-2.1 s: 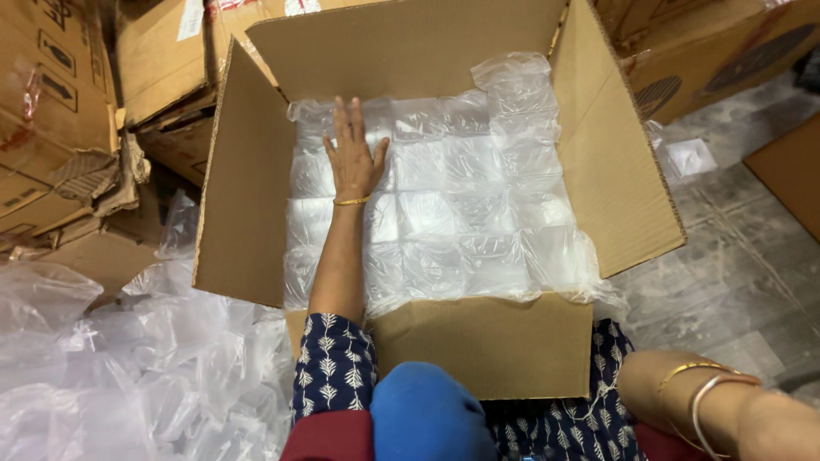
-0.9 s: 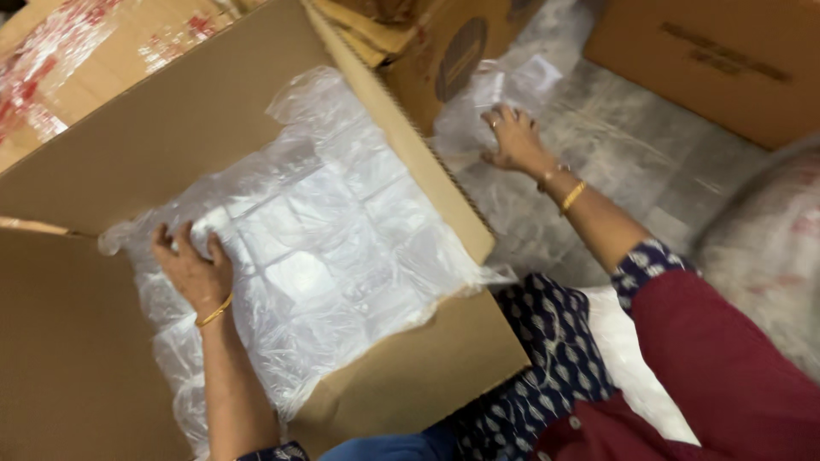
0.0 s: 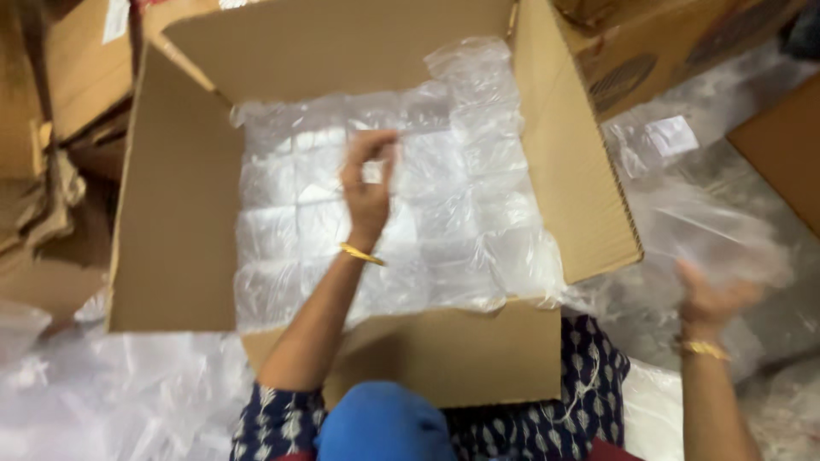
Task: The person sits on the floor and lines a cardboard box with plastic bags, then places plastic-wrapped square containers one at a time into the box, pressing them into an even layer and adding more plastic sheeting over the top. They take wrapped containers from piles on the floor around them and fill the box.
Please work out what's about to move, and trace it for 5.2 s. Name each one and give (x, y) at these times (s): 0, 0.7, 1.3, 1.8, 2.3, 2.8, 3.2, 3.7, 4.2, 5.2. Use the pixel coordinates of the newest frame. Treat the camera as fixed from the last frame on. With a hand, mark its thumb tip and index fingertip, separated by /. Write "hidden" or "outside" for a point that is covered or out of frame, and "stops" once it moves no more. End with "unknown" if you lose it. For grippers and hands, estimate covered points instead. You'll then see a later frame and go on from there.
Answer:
plastic-wrapped square container: (711, 243) (665, 352) (427, 92) (415, 102) stops
clear square plastic container: hidden hidden hidden hidden (653, 415) (670, 438) (808, 460) outside outside outside
clear square lid: hidden hidden hidden hidden hidden (574, 265) (591, 270) (615, 278) (643, 287) (588, 446)
left hand: (393, 156)/(394, 138) (528, 337)/(550, 273) (482, 293)/(495, 281) (412, 265)/(411, 255) (534, 422)/(573, 420) (595, 302)/(589, 291) (609, 300)/(608, 290) (593, 312)/(587, 305) (659, 327)/(655, 320) outside/(607, 428)
right hand: (670, 258)/(704, 249) (526, 332)/(562, 279) (407, 119)/(407, 80) (390, 291)/(413, 223) (662, 389)/(639, 376) (614, 435)/(672, 407) (741, 440)/(809, 410) outside outside outside/(615, 435)

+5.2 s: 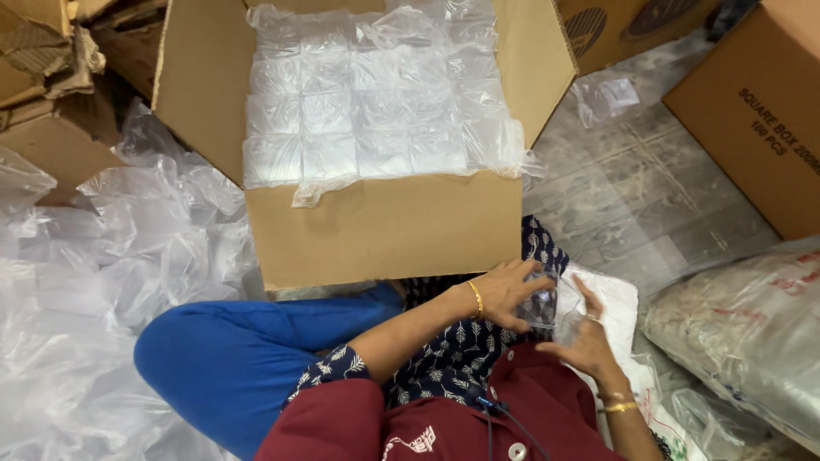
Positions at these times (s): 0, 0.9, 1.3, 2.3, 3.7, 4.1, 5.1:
clear square plastic container: (570, 314) (542, 324) (550, 322) (556, 322) (545, 300) stops
clear square lid: (538, 301) (535, 317) (539, 316) (542, 317) hidden hidden hidden
small clear plastic bag: hidden hidden hidden hidden outside (568, 302) (525, 336)
left hand: (524, 329)/(553, 285) (524, 343)/(555, 299) (534, 351)/(556, 295) (533, 354)/(561, 299) (570, 192)/(622, 111) (535, 291)/(540, 279) (496, 307)/(498, 299)
right hand: (537, 347)/(561, 303) (528, 353)/(558, 294) (546, 349)/(568, 290) (552, 350)/(580, 299) outside (592, 312)/(581, 274) (558, 335)/(564, 325)

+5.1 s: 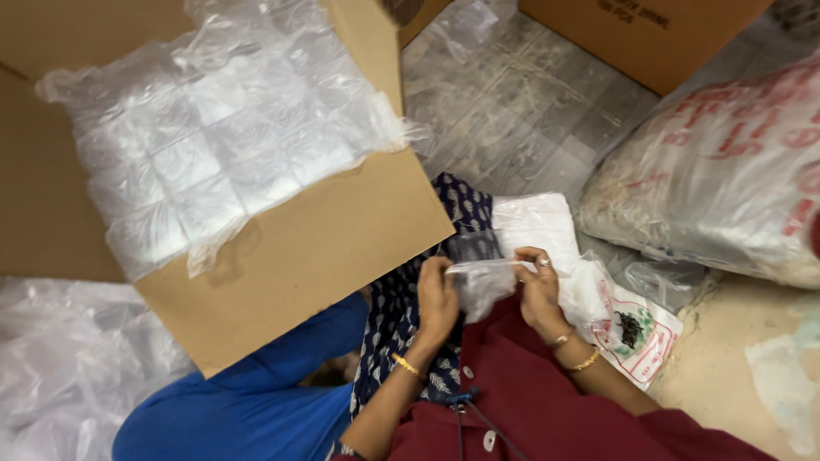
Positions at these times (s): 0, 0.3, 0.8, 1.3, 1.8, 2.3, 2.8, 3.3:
clear square plastic container: (474, 250) (474, 250) (481, 262) (478, 321) (147, 61) (180, 46) (179, 25) (179, 25)
small clear plastic bag: (484, 284) (498, 279) (490, 257) (496, 322) (130, 65) (170, 47) (172, 30) (172, 30)
plastic-wrapped square container: hidden hidden hidden hidden hidden hidden (483, 126) (184, 66)
left hand: (449, 269)/(448, 262) (459, 268)/(461, 256) (452, 254)/(453, 251) (479, 329)/(490, 287) (120, 39)/(70, 62) (160, 40)/(110, 37) (313, 104)/(290, 80) (159, 90)/(105, 62)
right hand: (516, 266)/(517, 255) (520, 263)/(517, 257) (511, 254)/(504, 240) (483, 250)/(481, 253) (415, 132)/(409, 111) (391, 123)/(385, 85) (472, 166)/(498, 129) (451, 119)/(466, 84)

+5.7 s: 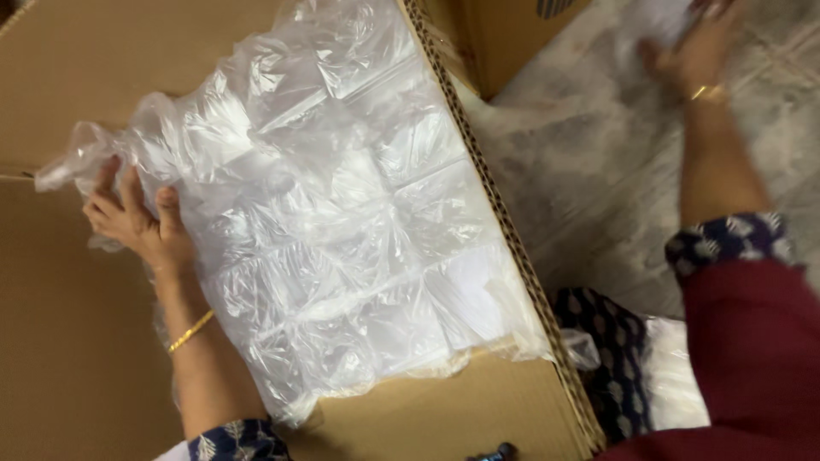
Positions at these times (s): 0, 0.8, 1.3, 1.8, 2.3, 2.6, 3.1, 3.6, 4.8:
plastic-wrapped square container: (666, 23) (411, 265) (428, 95) (358, 189) (358, 189) (358, 189) (358, 189) (358, 189) hidden
plastic-wrapped square container: hidden hidden hidden (147, 395) (147, 395) (147, 402) outside (308, 113) hidden
left hand: (172, 187)/(140, 161) (397, 229)/(337, 167) (452, 92)/(410, 25) (124, 424)/(95, 430) (197, 385)/(154, 384) (202, 377)/(117, 405) outside (351, 108)/(256, 74) (46, 450)/(20, 459)
right hand: (628, 36)/outside (542, 403)/(609, 421) (583, 374)/(612, 372) (492, 424)/(491, 429) outside outside outside (427, 345)/(422, 286) (440, 335)/(431, 275)

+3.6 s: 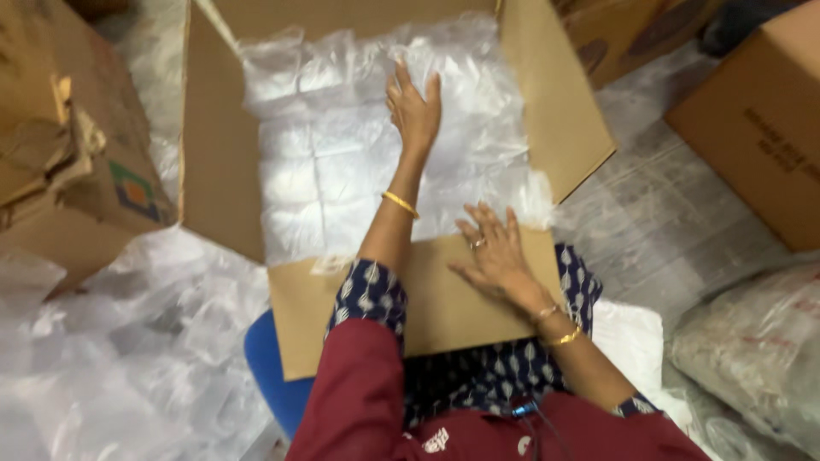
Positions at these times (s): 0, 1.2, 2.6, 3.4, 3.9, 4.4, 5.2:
large open cardboard box: (391, 166) (391, 166) (391, 166) (391, 166) (391, 166) (397, 136) (388, 176)
plastic-wrapped square container: hidden hidden hidden (157, 183) (341, 87) hidden hidden
plastic-wrapped square container: hidden hidden (240, 188) (240, 188) (240, 188) (295, 177) (356, 212)
left hand: (454, 91)/(409, 52) (127, 239)/(102, 237) (226, 222)/(182, 219) (214, 231)/(132, 187) (159, 161)/(133, 149) (298, 185)/(291, 156) (325, 229)/(332, 208)
right hand: (449, 265)/(458, 218) (465, 252)/(472, 204) (356, 172)/(316, 122) (320, 227)/(311, 173) (332, 136)/(308, 101) (345, 135)/(321, 84) (381, 238)/(330, 158)

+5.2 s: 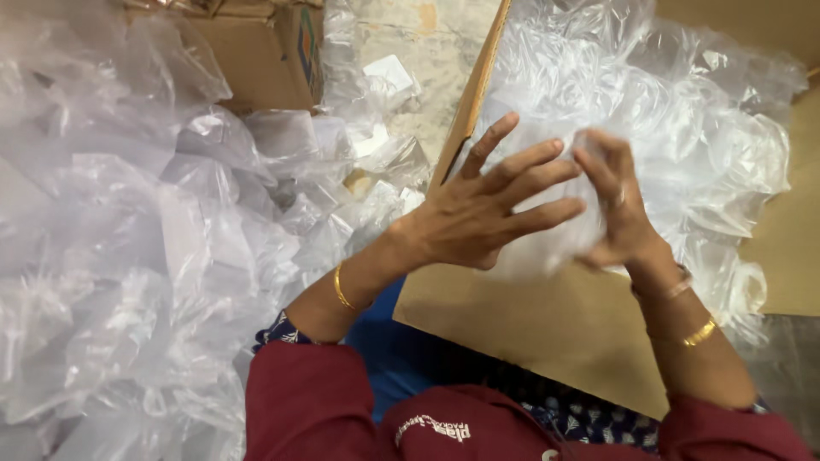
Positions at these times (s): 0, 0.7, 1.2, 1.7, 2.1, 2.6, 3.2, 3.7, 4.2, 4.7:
large open cardboard box: (628, 205) (604, 138) (590, 126) (583, 142) (583, 142) (593, 159) (620, 190) stops
plastic-wrapped square container: (388, 79) (388, 79) (400, 82) (463, 17) (530, 190) (505, 213) (492, 206) (484, 202) (477, 198) (477, 198)
plastic-wrapped square container: hidden hidden hidden hidden (327, 31) (345, 38) (355, 42) (589, 200) (590, 149) (576, 144)
plastic-wrapped square container: hidden hidden hidden hidden (377, 105) (377, 105) (377, 105) (377, 105) (377, 105) (393, 119)
left hand: (535, 222)/(580, 214) (411, 94)/(398, 24) (408, 112)/(382, 60) (453, 34)/outside (563, 256)/(645, 241) unknown
right hand: (560, 252)/(579, 152) (511, 158)/(521, 114) (504, 162)/(513, 117) (523, 157)/(546, 97) (520, 245)/(573, 228) (496, 227)/(505, 172) (480, 228)/(503, 163) (565, 250)/(637, 199) (544, 196)/(559, 137) (544, 188)/(556, 129)

